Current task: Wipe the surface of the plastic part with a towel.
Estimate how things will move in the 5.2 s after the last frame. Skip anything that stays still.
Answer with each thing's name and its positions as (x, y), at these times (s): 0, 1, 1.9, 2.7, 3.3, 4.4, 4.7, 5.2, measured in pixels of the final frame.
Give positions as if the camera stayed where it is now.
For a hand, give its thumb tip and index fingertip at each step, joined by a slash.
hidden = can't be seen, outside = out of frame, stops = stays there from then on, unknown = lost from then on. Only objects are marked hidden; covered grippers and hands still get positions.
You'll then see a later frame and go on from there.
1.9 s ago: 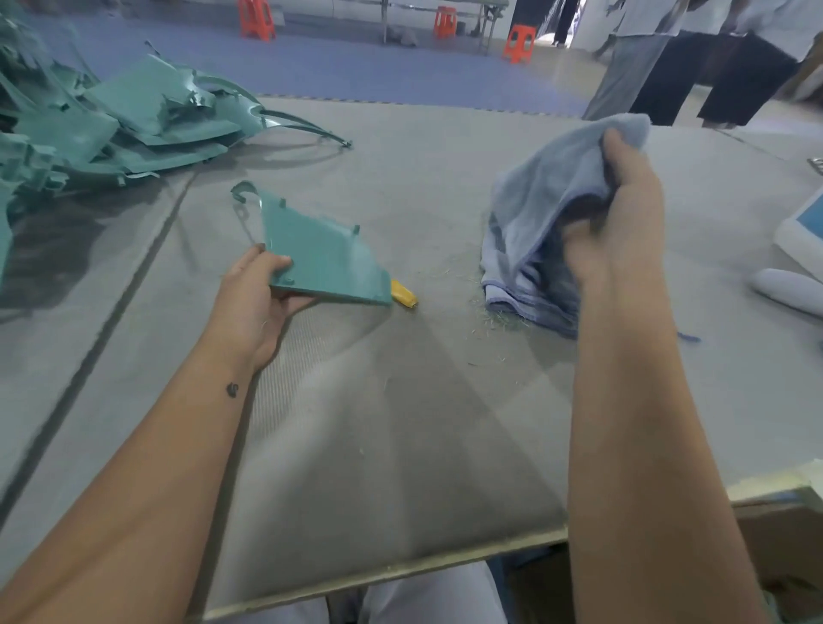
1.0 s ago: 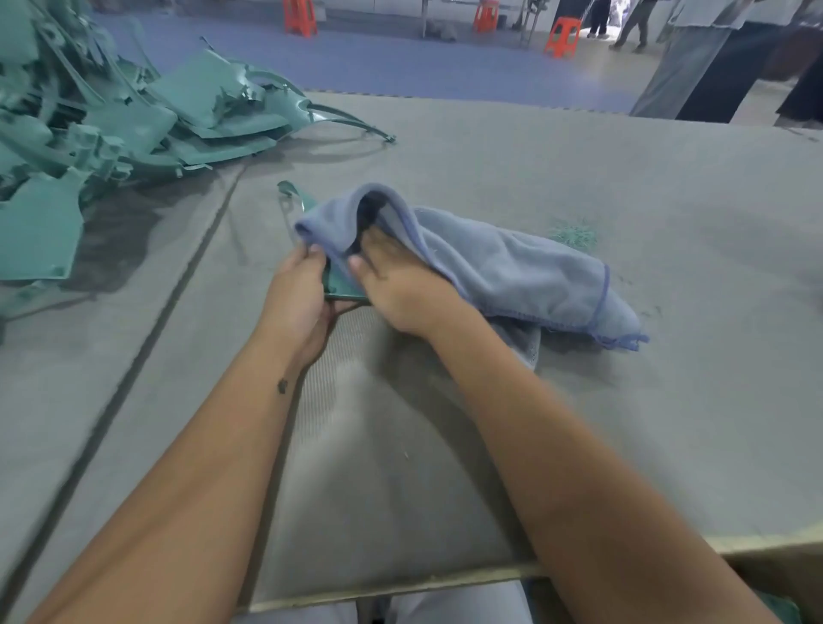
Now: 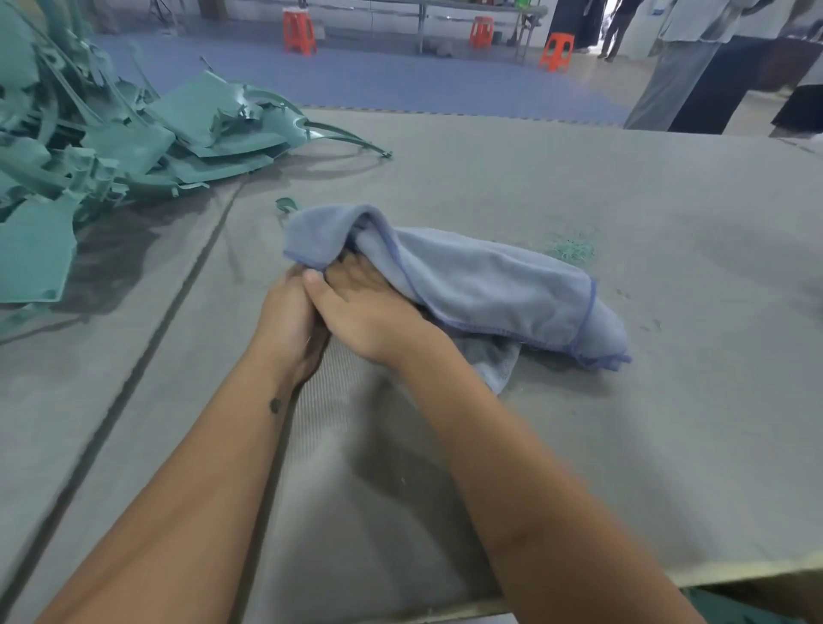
blue-grey towel: (463, 283) (490, 279) (497, 281) (498, 276) (481, 278) (415, 274) (439, 275) (452, 269)
green plastic part with curved arm: (289, 210) (347, 283) (344, 243) (353, 244) (376, 245) (421, 185) (301, 273) (281, 240)
left hand: (321, 265)/(345, 248) (315, 259)/(346, 261) (302, 241)/(331, 227) (299, 240)/(329, 225) (341, 261)/(355, 248) (272, 241)/(333, 237) (292, 246)/(337, 233) (262, 234)/(281, 222)
right hand: (312, 274)/(327, 241) (388, 260)/(385, 224) (372, 245)/(410, 235) (425, 235)/(436, 262) (378, 259)/(379, 236) (294, 292)/(289, 297) (326, 261)/(319, 256) (379, 224)/(387, 196)

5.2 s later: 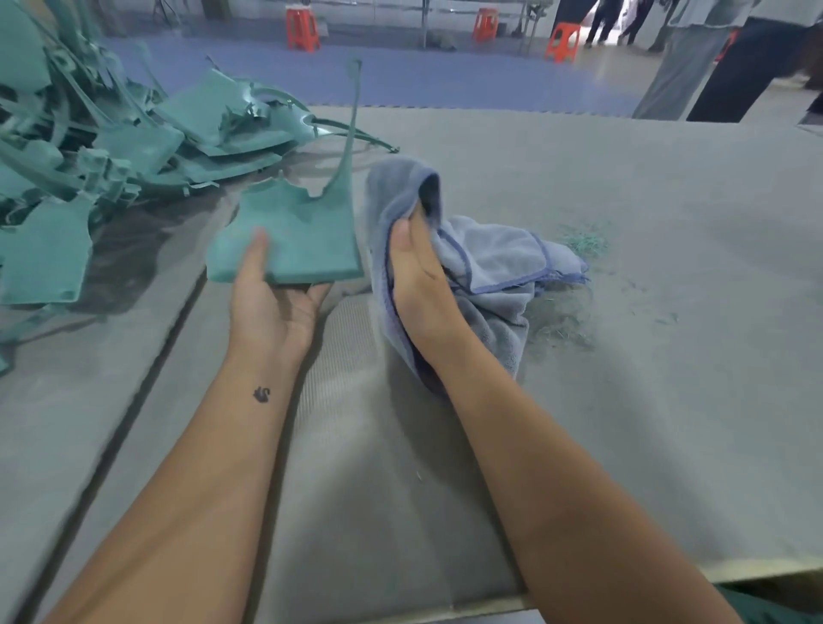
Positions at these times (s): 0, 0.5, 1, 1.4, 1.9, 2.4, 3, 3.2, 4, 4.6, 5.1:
blue-grey towel: (465, 264) (460, 273) (495, 260) (500, 263) (470, 267) (481, 266) (471, 254) (490, 246) (465, 268) (460, 272) (477, 274)
green plastic part with curved arm: (293, 238) (313, 218) (357, 255) (356, 260) (335, 240) (349, 232) (337, 243) (342, 255) (341, 207) (346, 204) (363, 228)
left hand: (275, 232)/(293, 219) (337, 245)/(364, 236) (364, 276)/(366, 249) (349, 284)/(356, 252) (351, 256)/(351, 239) (367, 259)/(356, 241) (342, 268)/(327, 242) (336, 281)/(327, 250) (364, 247)/(372, 231) (363, 247)/(377, 240) (372, 261)/(378, 249)
right hand: (392, 220)/(399, 191) (348, 252)/(367, 244) (420, 218)/(418, 229) (455, 203)/(449, 223) (386, 237)/(387, 251) (421, 208)/(425, 224) (479, 192)/(479, 197) (531, 190)/(520, 200) (388, 226)/(383, 227) (366, 245)/(366, 257) (422, 223)/(421, 225)

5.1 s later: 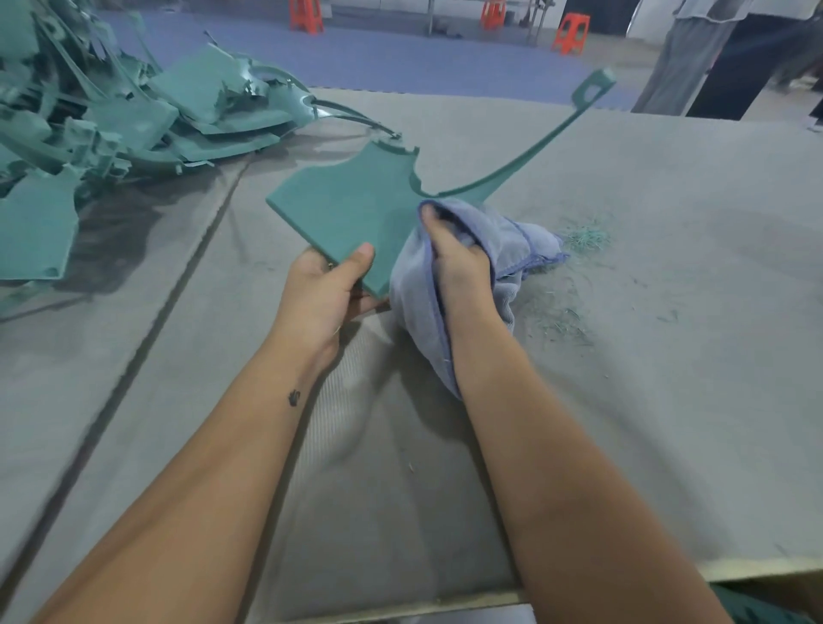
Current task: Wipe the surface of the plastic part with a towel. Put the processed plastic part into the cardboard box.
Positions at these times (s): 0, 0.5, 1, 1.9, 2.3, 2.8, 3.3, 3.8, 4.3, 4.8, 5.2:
blue-grey towel: (476, 264) (484, 262) (455, 283) (449, 335) (449, 335) (449, 335) (449, 335) (449, 335) (451, 305) (582, 184) (619, 256)
green plastic part with curved arm: (360, 212) (371, 212) (368, 223) (368, 234) (510, 253) outside outside outside outside hidden hidden
left hand: (368, 248)/(374, 234) (400, 263)/(405, 248) (320, 266)/(324, 261) (351, 251)/(357, 238) (521, 263)/(522, 242) outside outside outside (362, 263)/(345, 244) (563, 167)/(558, 94) (435, 299)/(456, 277)
right hand: (421, 209)/(420, 212) (463, 195)/(462, 211) (403, 216)/(385, 220) (453, 260)/(443, 282) (699, 313)/(686, 333) outside outside outside (407, 275)/(431, 224) (583, 163)/(648, 89) (525, 276)/(521, 266)

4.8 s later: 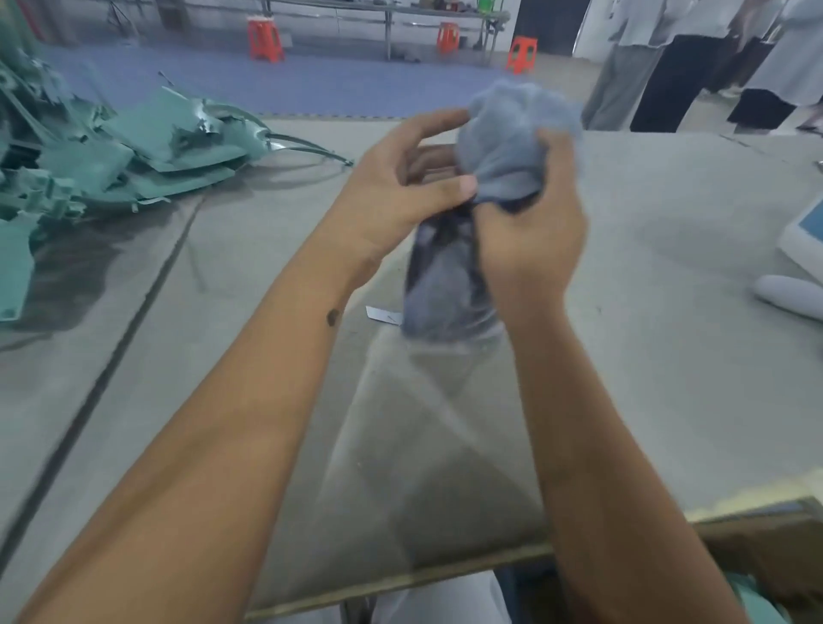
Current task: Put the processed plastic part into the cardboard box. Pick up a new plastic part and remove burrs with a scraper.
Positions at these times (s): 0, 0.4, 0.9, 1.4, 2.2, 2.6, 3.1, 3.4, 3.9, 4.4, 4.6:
blue-grey towel: (482, 206) (534, 263) (516, 274) stops
yellow-handled scraper: (388, 316) (388, 316) (326, 298) outside (276, 232) (324, 234) (307, 247) (276, 265) (302, 279) (267, 299) (247, 308)
green plastic part with curved arm: (10, 270) (10, 270) (10, 270) outside (74, 143) (262, 250) (269, 255) (274, 292) (251, 262) (266, 272) (256, 275)
left hand: (467, 192)/(460, 132) (385, 312)/(402, 290) (252, 272)/(274, 256) (59, 330)/(48, 283) (82, 176)/(103, 116) (204, 265)/(198, 245) (219, 271)/(217, 267) (220, 247)/(251, 251) (254, 268)/(253, 259) (286, 267)/(288, 267) (266, 261)/(282, 276)
right hand: (485, 188)/(532, 126) (460, 285)/(458, 277) (390, 285)/(404, 300) (162, 285)/(176, 303) (359, 242)/(353, 254) (386, 248)/(383, 255) (364, 265)/(378, 258) (335, 277)/(331, 262) (350, 264)/(341, 275) (324, 270)/(330, 296) (311, 276)/(320, 304)

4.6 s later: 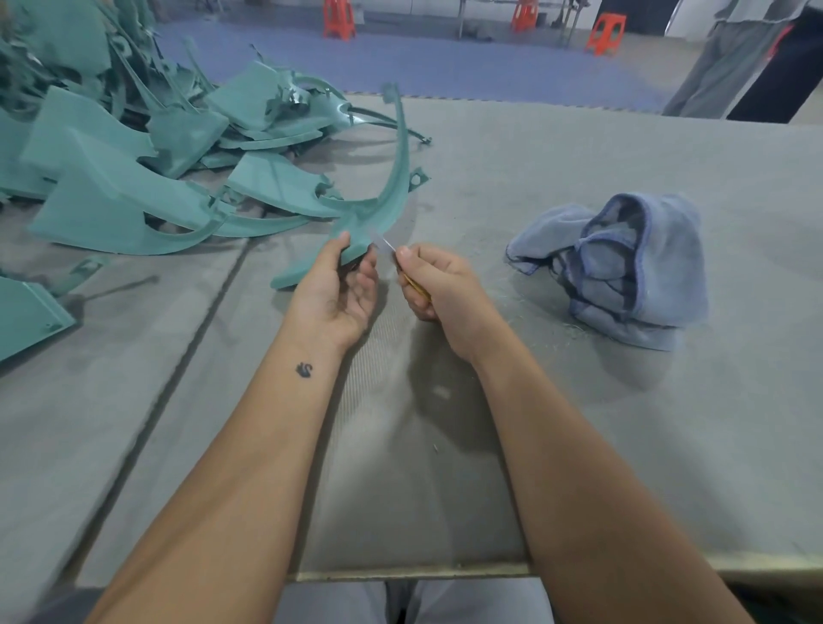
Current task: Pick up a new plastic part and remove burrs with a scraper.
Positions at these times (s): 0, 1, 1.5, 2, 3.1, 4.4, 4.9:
yellow-handled scraper: (403, 268) (432, 241) (457, 233) (399, 263) (420, 243) (494, 241) (490, 227)
green plastic part with curved arm: (345, 244) (389, 244) (403, 241) (379, 248) (374, 229) (408, 260) (393, 263)
left hand: (353, 232)/(368, 248) (380, 249)/(382, 268) (370, 255)/(358, 274) (370, 247)/(373, 263) (357, 244)/(347, 266) (367, 273)/(392, 236) (335, 269)/(337, 208)
right hand: (398, 250)/(406, 279) (437, 235)/(430, 251) (459, 232)/(450, 244) (397, 244)/(396, 266) (427, 237)/(422, 251) (491, 225)/(470, 241) (479, 228)/(459, 241)

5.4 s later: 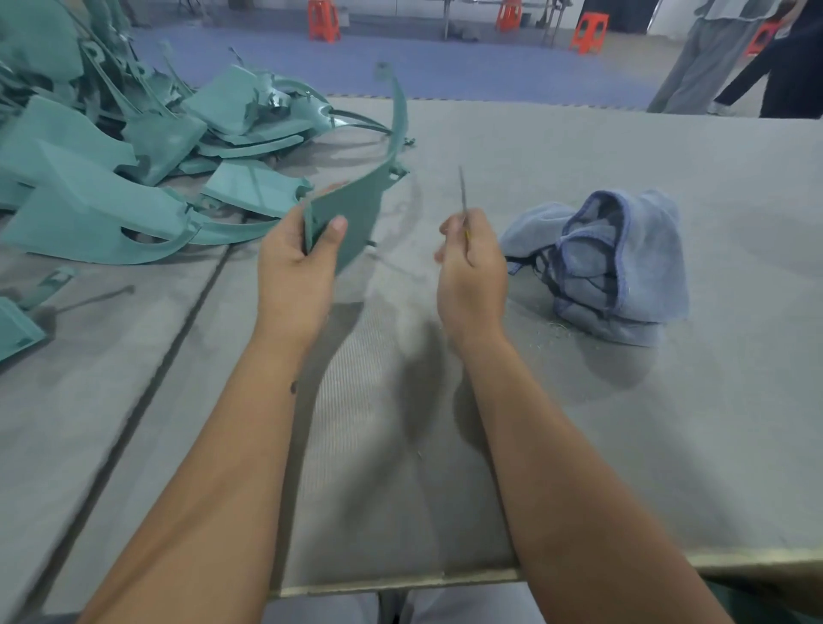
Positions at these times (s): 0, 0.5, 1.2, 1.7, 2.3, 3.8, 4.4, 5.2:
yellow-handled scraper: (465, 219) (400, 243) (436, 233) (499, 224) (478, 220) (399, 255) (398, 250) (401, 258)
green plastic part with curved arm: (347, 216) (367, 232) (371, 241) (344, 260) (310, 160) (415, 205) (404, 203) (419, 208)
left hand: (338, 221)/(342, 194) (363, 237)/(372, 210) (363, 242)/(370, 218) (297, 212)/(295, 251) (225, 223)/(214, 198) (349, 233)/(387, 258) (328, 230)/(367, 272) (385, 268)/(387, 235)
right hand: (456, 226)/(441, 242) (399, 220)/(399, 268) (444, 225)/(437, 263) (482, 233)/(480, 214) (440, 208)/(443, 238) (396, 241)/(379, 276) (403, 247)/(409, 274) (409, 249)/(403, 263)

